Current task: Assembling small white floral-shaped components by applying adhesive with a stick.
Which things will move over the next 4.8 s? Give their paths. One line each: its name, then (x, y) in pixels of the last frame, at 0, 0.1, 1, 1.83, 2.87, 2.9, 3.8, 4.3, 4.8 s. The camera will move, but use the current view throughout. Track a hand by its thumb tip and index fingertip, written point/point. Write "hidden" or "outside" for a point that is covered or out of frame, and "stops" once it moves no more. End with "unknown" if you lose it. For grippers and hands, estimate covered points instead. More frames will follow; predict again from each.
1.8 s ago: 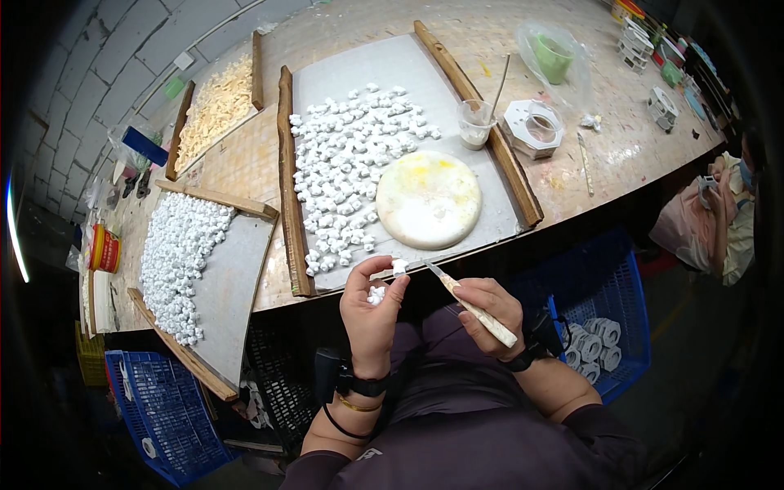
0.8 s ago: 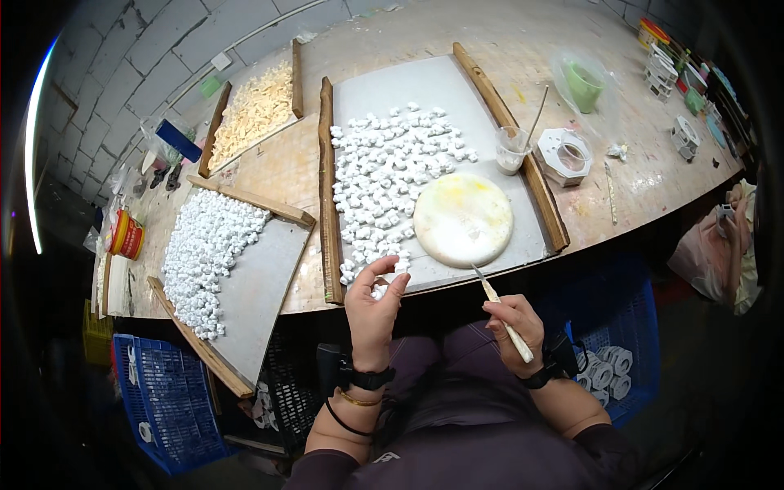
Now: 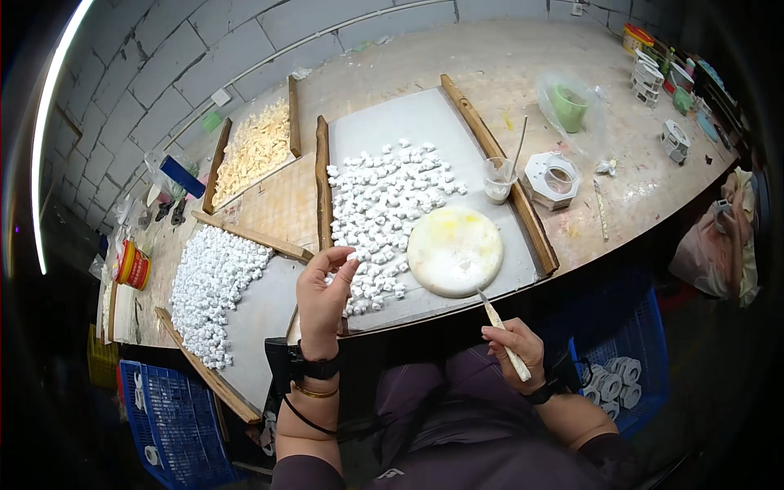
craft knife with pale handle: (503, 336) (505, 332) (353, 326) (291, 335) (297, 317) (297, 316) (300, 310) (318, 297) (387, 285)
small white flower piece: (354, 256) (345, 252) (376, 386) (311, 374) (311, 351) (312, 351) (313, 344) (330, 335) (396, 340)
pile of white flower pieces: (382, 208) (382, 208) (382, 208) (379, 206) (375, 180) (377, 179) (384, 172) (398, 171) (398, 171)
left hand: (354, 262)/(352, 252) (347, 258)/(344, 249) (373, 387)/(382, 374) (317, 375)/(319, 365) (318, 358)/(320, 348) (318, 357)/(321, 348) (317, 346)/(326, 336) (334, 341)/(340, 332) (394, 349)/(398, 336)
right hand: (489, 343)/(486, 329) (487, 344)/(482, 327) (373, 347)/(328, 313) (375, 310)/(359, 308) (395, 300)/(392, 292) (402, 315)/(402, 308) (355, 270)/(349, 266) (348, 262)/(322, 254) (395, 293)/(379, 282)

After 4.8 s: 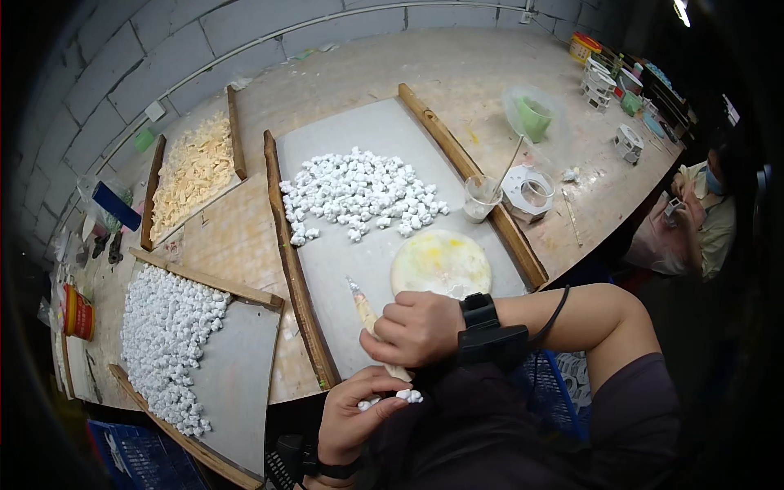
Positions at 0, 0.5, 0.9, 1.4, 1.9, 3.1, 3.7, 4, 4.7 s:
craft knife with pale handle: (377, 333) (512, 312) (528, 309) (522, 318) (512, 329) (507, 317) (498, 328) (496, 326) (499, 321)
small white flower piece: (413, 396) (358, 285) (356, 271) (356, 260) stops
left hand: (407, 401)/(406, 387) (358, 288)/(347, 282) (351, 273)/(341, 265) (369, 329)/(377, 303) (367, 327)/(400, 314) (384, 338)/(393, 329) (384, 341)/(390, 338) (387, 342)/(392, 335) (397, 346)/(395, 331)
right hand: (387, 340)/(369, 333) (503, 316)/(506, 307) (517, 315)/(522, 306) (520, 344)/(511, 310) (511, 350)/(501, 318) (498, 320)/(491, 308) (483, 331)/(481, 317) (484, 331)/(480, 318) (498, 321)/(482, 313)

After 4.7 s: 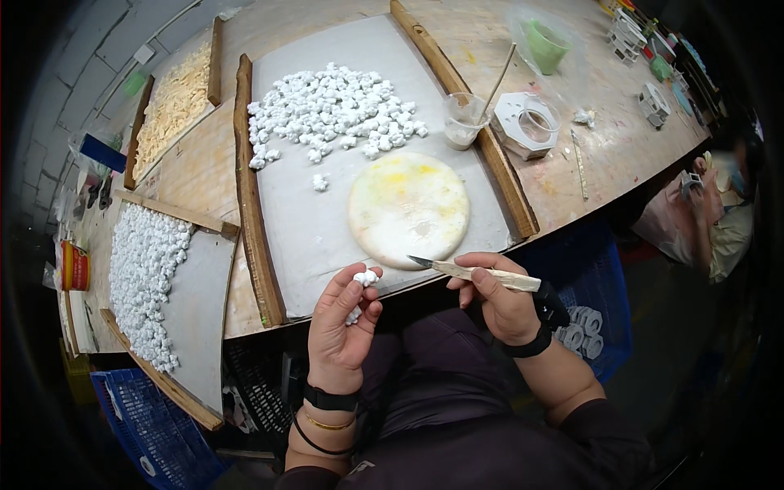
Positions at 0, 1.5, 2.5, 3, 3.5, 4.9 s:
craft knife with pale handle: (475, 273) (458, 325) (484, 310) (487, 310) (484, 313) (470, 278)
small white flower piece: (365, 278) (377, 287) (310, 203) (304, 211) stops
small white flower piece: hidden hidden hidden hidden (336, 278) (369, 280)
small white flower piece: hidden hidden hidden hidden (335, 313) (358, 324)
left hand: (354, 284)/(356, 266) (368, 291)/(364, 277) (312, 203)/(310, 198) (295, 216)/(290, 204) (329, 280)/(334, 257) (359, 284)/(373, 264)
right hand: (474, 273)/(457, 260) (449, 338)/(438, 323) (474, 323)/(469, 304) (478, 324)/(474, 305) (476, 327)/(470, 308) (460, 281)/(454, 261)

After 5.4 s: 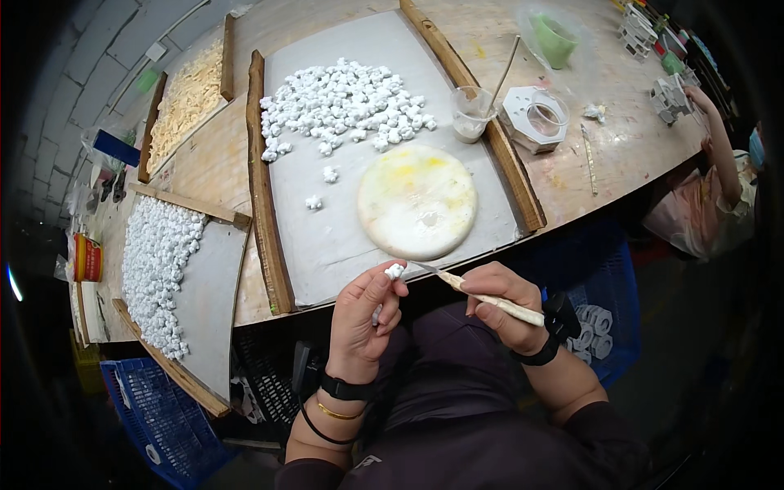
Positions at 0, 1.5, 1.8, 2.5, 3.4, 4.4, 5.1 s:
craft knife with pale handle: (480, 294) (469, 317) (469, 318) (485, 319) (491, 319) (489, 282) (474, 267)
small white flower piece: (394, 272) (404, 283) (384, 272) (344, 249) (315, 228) stops
small white flower piece: (376, 316) hidden hidden hidden (349, 282) (369, 290) (383, 282)
right hand: (476, 310)/(466, 286) (460, 327)/(451, 314) (460, 327)/(452, 313) (476, 331)/(469, 314) (485, 331)/(480, 314) (476, 286)/(476, 267) (462, 271)/(461, 251)

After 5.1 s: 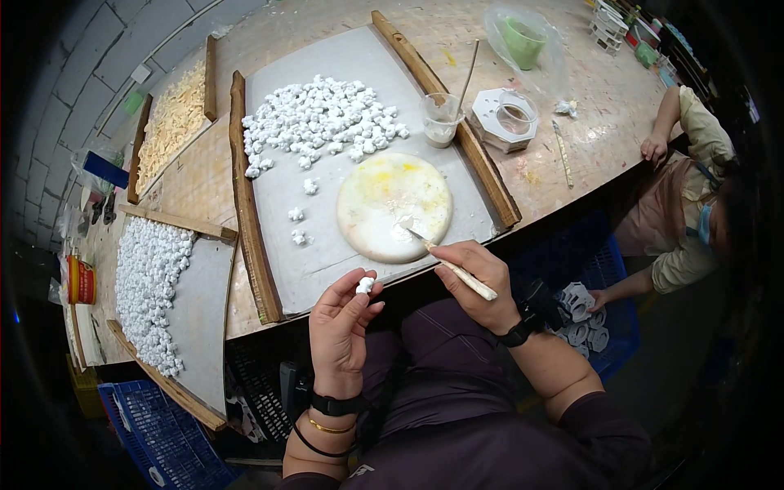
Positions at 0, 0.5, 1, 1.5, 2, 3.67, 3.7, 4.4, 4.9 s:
craft knife with pale handle: (452, 265) (462, 265) (447, 310) (448, 315) (454, 312) (466, 294) (469, 295) (451, 304) (449, 308)
small white flower piece: (365, 285) (369, 283) (374, 284) (373, 285) (371, 285) (283, 205) stops
left hand: (366, 295)/(361, 271) (366, 288)/(359, 273) (366, 290)/(365, 277) (367, 291)/(364, 277) (371, 292)/(363, 276) (187, 259)/(169, 244) (188, 257)/(170, 241) (157, 264)/(154, 254) (146, 282)/(154, 283)
right hand: (441, 270)/(438, 250) (467, 262)/(447, 253) (439, 324)/(428, 305) (440, 327)/(428, 309) (447, 324)/(435, 306) (466, 308)/(458, 291) (465, 309)/(457, 292) (442, 316)/(431, 296) (444, 323)/(436, 304)

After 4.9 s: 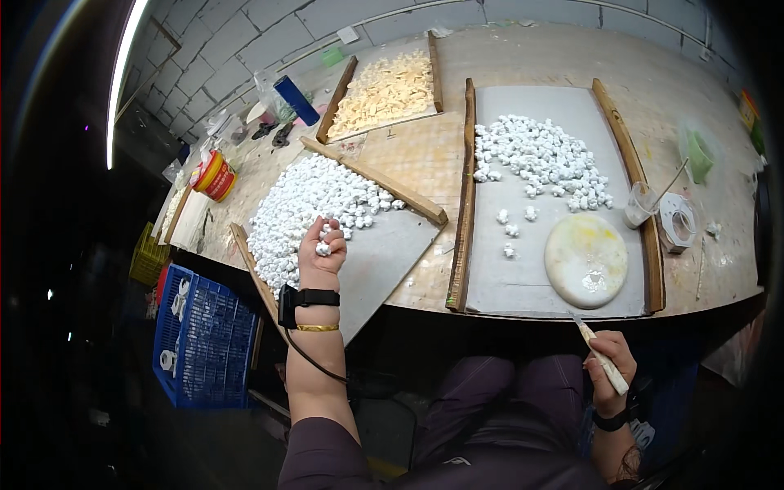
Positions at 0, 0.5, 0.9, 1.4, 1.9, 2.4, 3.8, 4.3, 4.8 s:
small white flower piece: hidden (547, 320) (575, 343) (576, 346) (580, 350) (571, 346) (552, 316) stops
handful of white flower pieces: (325, 240) (514, 355) (535, 380) (536, 385) (541, 375) (539, 377) (526, 357) stops
left hand: (317, 215)/(326, 220) (534, 314)/(546, 323) (567, 343)/(570, 336) (572, 348)/(571, 341) (555, 345)/(563, 353) (568, 345)/(577, 337) (546, 317)/(551, 311) stops
right hand: (590, 364)/(593, 346) (594, 367)/(599, 348) (596, 357)/(597, 345) (577, 355)/(588, 345) (581, 361)/(592, 351) (579, 356)/(590, 340) (606, 349)/(598, 329) (591, 361)/(593, 338) (591, 362)/(593, 341)

